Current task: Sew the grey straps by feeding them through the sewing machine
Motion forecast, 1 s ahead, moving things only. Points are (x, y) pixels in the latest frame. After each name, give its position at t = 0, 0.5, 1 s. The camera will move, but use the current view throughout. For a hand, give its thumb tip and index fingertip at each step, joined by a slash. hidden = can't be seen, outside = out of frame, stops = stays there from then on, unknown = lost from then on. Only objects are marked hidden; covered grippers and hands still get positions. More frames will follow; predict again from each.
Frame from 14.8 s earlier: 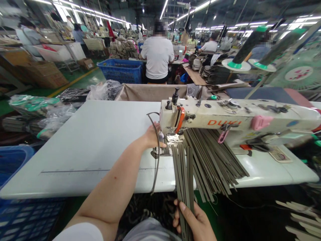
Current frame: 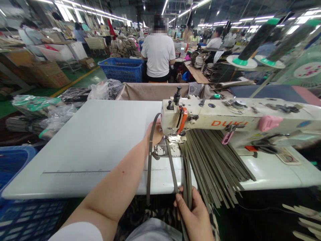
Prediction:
grey strap: (172, 167) (172, 168) (172, 176)

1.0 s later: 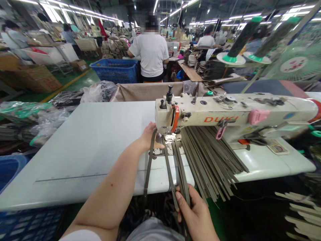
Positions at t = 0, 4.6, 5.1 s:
right hand: (176, 188)/(174, 192) (172, 181)/(177, 185) (172, 181)/(177, 185)

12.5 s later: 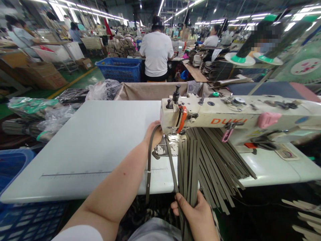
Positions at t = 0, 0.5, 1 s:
bunch of grey straps: (188, 184) (189, 185) (191, 191)
grey strap with white mark: (149, 161) (146, 166) (153, 167)
left hand: (161, 130)/(165, 129) (161, 132)/(164, 128) (164, 147)/(165, 126)
right hand: (175, 188)/(181, 193) (177, 188)/(180, 194) (186, 201)/(181, 202)

